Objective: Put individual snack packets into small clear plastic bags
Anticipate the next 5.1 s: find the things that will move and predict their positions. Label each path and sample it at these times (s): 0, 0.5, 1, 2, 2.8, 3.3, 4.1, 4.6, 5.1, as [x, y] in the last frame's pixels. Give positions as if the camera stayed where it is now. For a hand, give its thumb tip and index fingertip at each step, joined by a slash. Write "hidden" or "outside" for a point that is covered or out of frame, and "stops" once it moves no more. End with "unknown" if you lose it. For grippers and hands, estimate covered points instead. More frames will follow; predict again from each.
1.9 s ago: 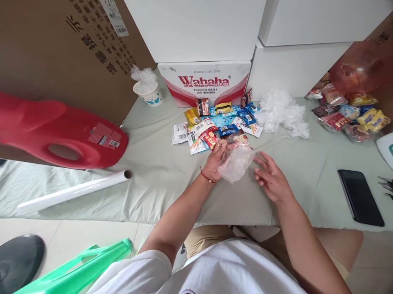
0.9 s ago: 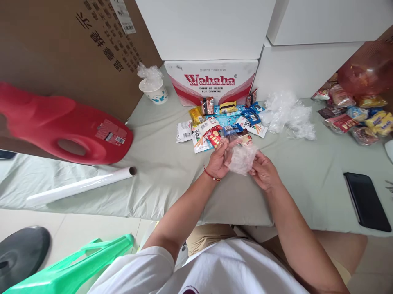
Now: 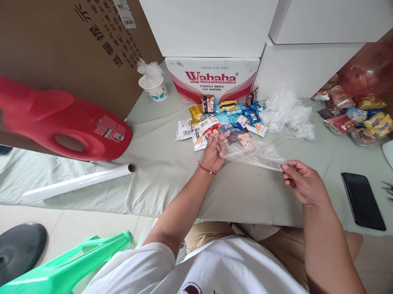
clear plastic wrap sheet: [257, 155] [265, 162] [266, 170] [244, 191] [240, 188] [245, 189] [249, 192] stops
beige and red snack packet: [245, 140] [245, 140] [245, 140] [245, 140] [245, 140] [245, 140] [252, 132] hidden hidden
left hand: [220, 131]/[220, 135] [242, 154]/[240, 155] [253, 162]/[251, 154] [201, 192]/[201, 177] [207, 168]/[205, 174] [230, 175]/[231, 164] [229, 176]/[229, 161] stops

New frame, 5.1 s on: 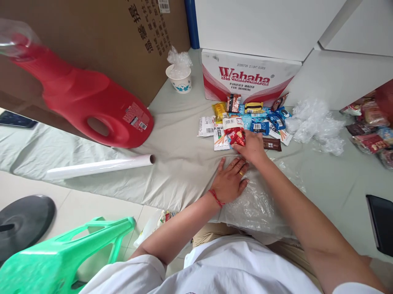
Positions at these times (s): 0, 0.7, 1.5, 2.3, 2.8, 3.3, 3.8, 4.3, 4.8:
clear plastic wrap sheet: [258, 200] [258, 200] [258, 200] [258, 200] [258, 200] [258, 200] [264, 192] [261, 183] [269, 185]
red snack packet: [236, 137] [266, 174] [267, 194] [255, 194] [263, 191] [265, 191] [268, 191] [268, 191] [266, 189]
left hand: [249, 180]/[250, 166] [247, 178]/[249, 165] [251, 182]/[249, 163] [249, 178]/[249, 163] [249, 178]/[249, 163] [251, 181]/[248, 163] [251, 180]/[249, 163] [247, 177]/[247, 162] [266, 219]/[273, 215]
right hand: [233, 145]/[241, 134] [276, 182]/[268, 173] [266, 180]/[259, 179] [261, 198]/[251, 185] [267, 197]/[260, 182] [270, 200]/[266, 183] [283, 219]/[272, 216] [270, 180]/[267, 184] [263, 177]/[265, 182]

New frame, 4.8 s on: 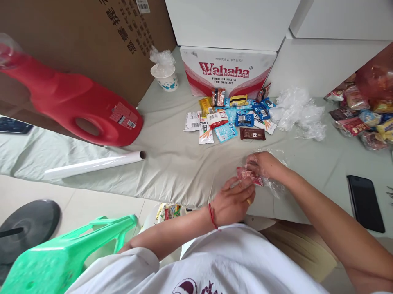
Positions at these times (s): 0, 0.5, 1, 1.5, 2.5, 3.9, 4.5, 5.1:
clear plastic wrap sheet: [257, 173] [244, 168] [250, 171] [258, 173] [251, 178] [264, 183] [248, 173] [249, 175]
left hand: [247, 202]/[254, 198] [215, 156]/[216, 154] [247, 177]/[256, 172] [248, 178]/[253, 172] [237, 171]/[238, 167] [255, 185]/[260, 181] [250, 194]/[253, 191] [246, 177]/[248, 174]
right hand: [247, 165]/[249, 170] [245, 164]/[247, 169] [248, 166]/[248, 169] [277, 176]/[281, 176] [253, 185]/[241, 174] [278, 180]/[270, 177] [253, 166]/[254, 168] [254, 167]/[251, 170]

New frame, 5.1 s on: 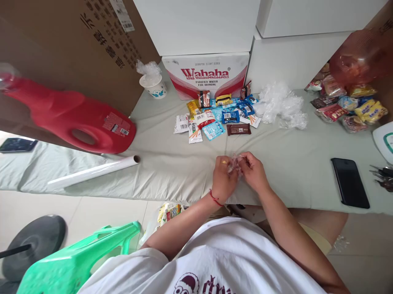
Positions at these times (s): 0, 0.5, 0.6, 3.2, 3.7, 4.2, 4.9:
clear plastic wrap sheet: [234, 166] [239, 162] [239, 163] [349, 121] [346, 121] [343, 122] [343, 124]
red snack packet: [234, 166] [239, 163] [239, 164] [349, 121] [346, 121] [343, 122] [343, 124]
clear plastic wrap sheet: [297, 120] [297, 120] [297, 120] [297, 120] [297, 120] [297, 120] [281, 134]
left hand: [234, 169]/[235, 166] [241, 175]/[235, 169] [236, 169]/[230, 165] [256, 153]/[258, 157] [256, 152]/[258, 157] [256, 155]/[257, 157] [247, 142]/[250, 145]
right hand: [238, 158]/[238, 162] [240, 162]/[239, 160] [240, 163]/[239, 160] [346, 125]/[347, 120] unknown

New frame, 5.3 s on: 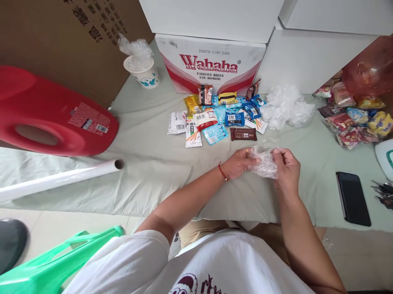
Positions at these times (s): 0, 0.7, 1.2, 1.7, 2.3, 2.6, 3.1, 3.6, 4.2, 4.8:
clear plastic wrap sheet: [265, 161] [255, 175] [274, 165] [300, 185] [284, 173] [252, 162] [245, 172] [233, 192] [242, 185] [236, 175]
left hand: [260, 157]/[259, 155] [261, 157]/[252, 158] [256, 155]/[259, 150] [256, 156]/[257, 153] [269, 176]/[257, 167] [231, 144]/[226, 144] [227, 186]/[227, 188] [206, 210]/[215, 198] [202, 182]/[208, 178] [205, 183]/[211, 175]
right hand: [275, 148]/[273, 154] [268, 166]/[267, 160] [307, 159]/[305, 164] [354, 184]/[347, 185] [345, 151]/[332, 157] [290, 167]/[290, 166] [263, 174]/[257, 160] [266, 176]/[264, 164] [272, 179]/[272, 180] [263, 183]/[256, 178]

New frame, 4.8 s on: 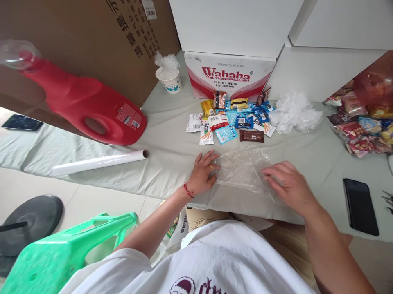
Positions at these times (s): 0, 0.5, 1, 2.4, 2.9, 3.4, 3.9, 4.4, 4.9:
clear plastic wrap sheet: [243, 171] [237, 169] [250, 176] [245, 180] [242, 181] [246, 182] [242, 180] stops
left hand: [214, 176]/[220, 171] [211, 176]/[224, 164] [211, 164]/[224, 155] [209, 152]/[211, 147] [209, 163]/[213, 157] [225, 159]/[227, 153] [227, 166]/[227, 152] [222, 169]/[218, 154] [222, 169]/[216, 153]
right hand: [266, 179]/[260, 174] [243, 167]/[247, 157] [236, 208]/[232, 212] [214, 201]/[212, 195] [205, 214]/[200, 196] [209, 214]/[204, 199] [249, 167]/[249, 154] [277, 145]/[274, 139] [270, 133]/[268, 126]

